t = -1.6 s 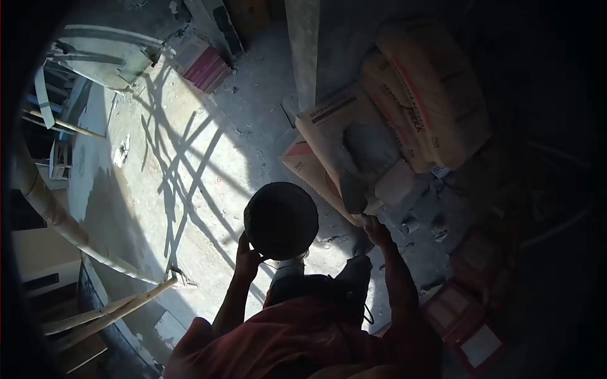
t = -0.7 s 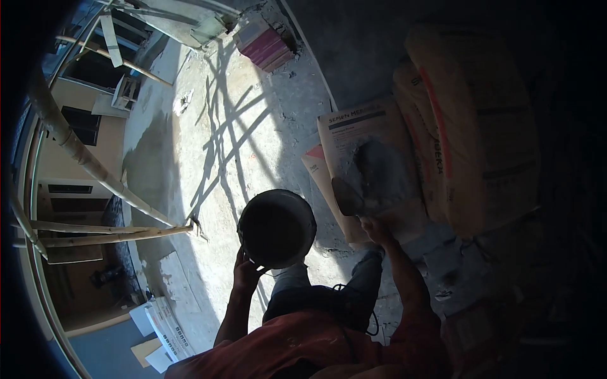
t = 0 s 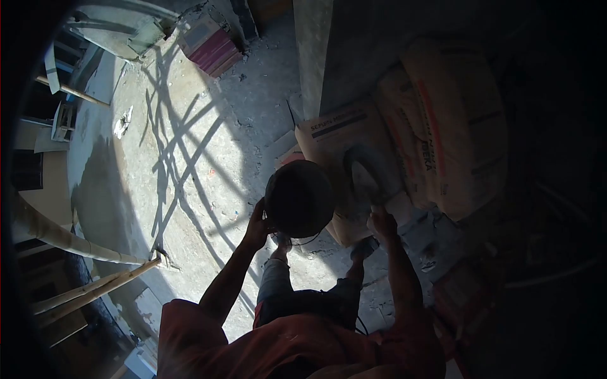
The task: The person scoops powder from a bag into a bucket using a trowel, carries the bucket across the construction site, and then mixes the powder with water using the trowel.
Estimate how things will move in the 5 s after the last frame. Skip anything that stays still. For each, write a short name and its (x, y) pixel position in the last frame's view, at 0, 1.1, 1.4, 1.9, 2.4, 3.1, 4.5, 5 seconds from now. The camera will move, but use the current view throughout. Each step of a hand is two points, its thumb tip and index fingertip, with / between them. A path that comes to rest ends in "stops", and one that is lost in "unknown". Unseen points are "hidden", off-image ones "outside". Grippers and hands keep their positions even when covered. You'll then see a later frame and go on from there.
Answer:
black plastic bucket: (300, 199) (323, 141) (327, 142) (331, 143) (322, 140) (325, 138) stops
metal trowel with wooden handle: (365, 184) (367, 188) (357, 182) (378, 180) (345, 149) (400, 152) (386, 178) (371, 180)
left hand: (278, 217)/(271, 197) (301, 171)/(291, 147) (306, 165)/(295, 145) (310, 166)/(298, 146) (309, 169)/(298, 149) (295, 159)/(296, 150) (295, 158)/(300, 152) (295, 156)/(301, 150)
right hand: (373, 214)/(377, 210) (381, 200)/(379, 193) (367, 192)/(366, 195) (387, 203)/(385, 206) (368, 179)/(366, 173) (412, 191)/(412, 176) (399, 193)/(397, 183) (381, 200)/(383, 193)

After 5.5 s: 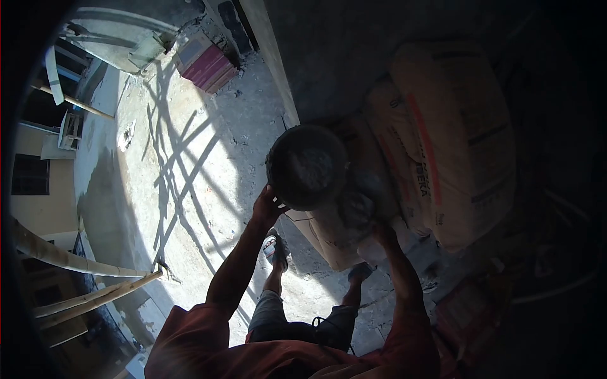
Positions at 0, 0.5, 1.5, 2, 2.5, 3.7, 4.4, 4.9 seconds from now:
metal trowel with wooden handle: (358, 208) (347, 206) (326, 178) (316, 171) (375, 194) (354, 212) (372, 205) (321, 174)
left hand: (270, 185)/(278, 179) (269, 182)/(277, 177) (275, 177)/(279, 169) (275, 174)/(280, 167) (275, 173)/(279, 166) (286, 174)/(289, 167) (274, 171)/(281, 162) (274, 171)/(278, 159)
right hand: (372, 225)/(372, 220) (356, 217)/(355, 225) (352, 208)/(351, 214) (355, 192)/(335, 197) (387, 218)/(386, 206) (366, 230)/(364, 225) (381, 232)/(379, 240) (348, 209)/(344, 204)

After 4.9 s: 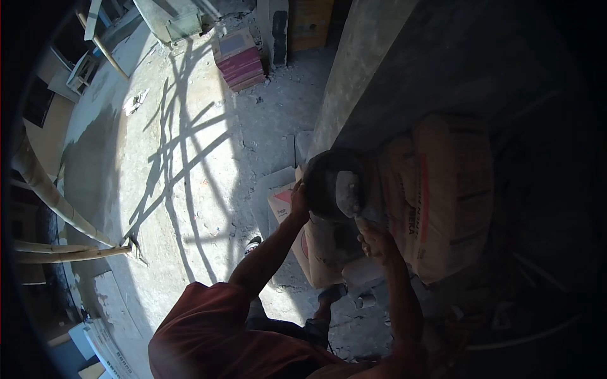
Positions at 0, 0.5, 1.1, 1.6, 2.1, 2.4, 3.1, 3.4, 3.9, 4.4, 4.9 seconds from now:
metal trowel with wooden handle: (349, 196) (358, 199) (356, 233) (353, 225) (363, 227) (357, 236) (355, 241) (370, 239) (359, 196) (364, 187) (369, 214)
left hand: (303, 183)/(307, 174) (301, 182)/(307, 175) (314, 190)/(318, 184) (317, 194)/(317, 183) (317, 195)/(317, 182) (307, 182)/(315, 179) (309, 184)/(315, 181) (305, 181)/(310, 176) stops
right hand: (366, 227)/(360, 224) (385, 233)/(370, 230) (359, 250)/(361, 244) (359, 239)/(359, 234) (368, 243)/(369, 236) (362, 252)/(361, 248) (361, 254)/(358, 253) (379, 262)/(376, 267) (377, 223)/(377, 228) (381, 232)/(382, 215) (368, 230)/(369, 225)

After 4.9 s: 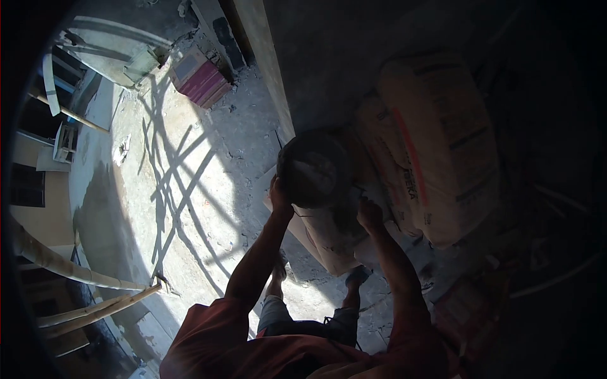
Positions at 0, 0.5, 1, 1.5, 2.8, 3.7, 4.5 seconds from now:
metal trowel with wooden handle: (359, 190) (356, 191) (362, 221) (367, 221) (368, 200) (343, 218) (373, 194)
right hand: (362, 208)/(363, 202) (368, 214)/(365, 202) (368, 234)/(368, 217) (369, 236)/(373, 219) (380, 215)/(381, 210) (353, 229)/(352, 234) (396, 220)/(392, 224)

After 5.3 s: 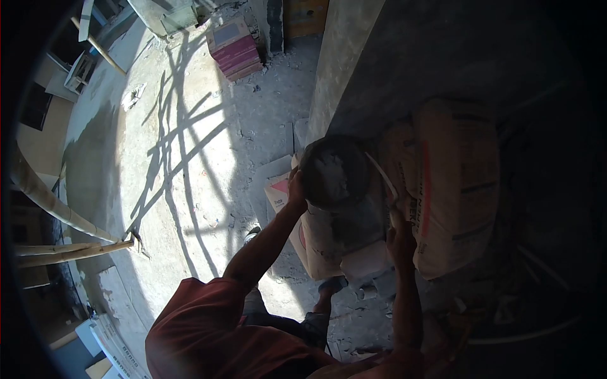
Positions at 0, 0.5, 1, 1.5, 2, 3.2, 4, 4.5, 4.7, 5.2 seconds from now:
metal trowel with wooden handle: (385, 181) (370, 206) (352, 226) (354, 225) (386, 203) (340, 223) (342, 225) (357, 237) (351, 230) (358, 237)
right hand: (393, 228)/(397, 213) (371, 232)/(373, 225) (357, 241)/(356, 235) (365, 244)/(361, 248) (404, 237)/(399, 238) (349, 246)/(352, 233) (354, 246)/(358, 236) (378, 249)/(370, 238) (370, 248)/(363, 237) (377, 247)/(370, 240)

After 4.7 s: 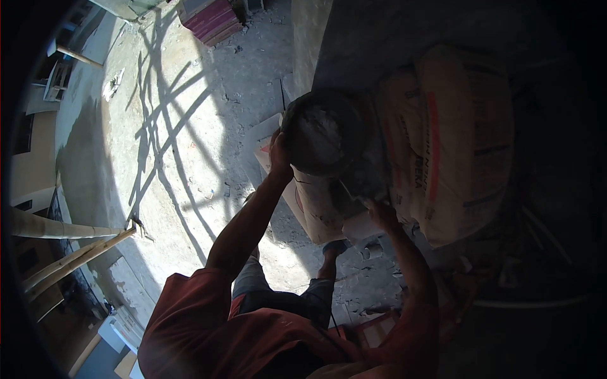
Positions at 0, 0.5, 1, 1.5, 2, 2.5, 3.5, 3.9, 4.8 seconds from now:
metal trowel with wooden handle: (350, 193) (359, 200) (372, 188) (370, 189) (380, 181) (353, 199) (343, 192) (342, 193) (365, 158)
right hand: (372, 213)/(365, 200) (380, 210)/(372, 203) (378, 199)/(382, 186) (366, 208)/(363, 209) (383, 208)/(386, 197) (348, 216)/(351, 210) (354, 208)/(353, 203) (352, 203)/(349, 208) (395, 203)/(387, 194)

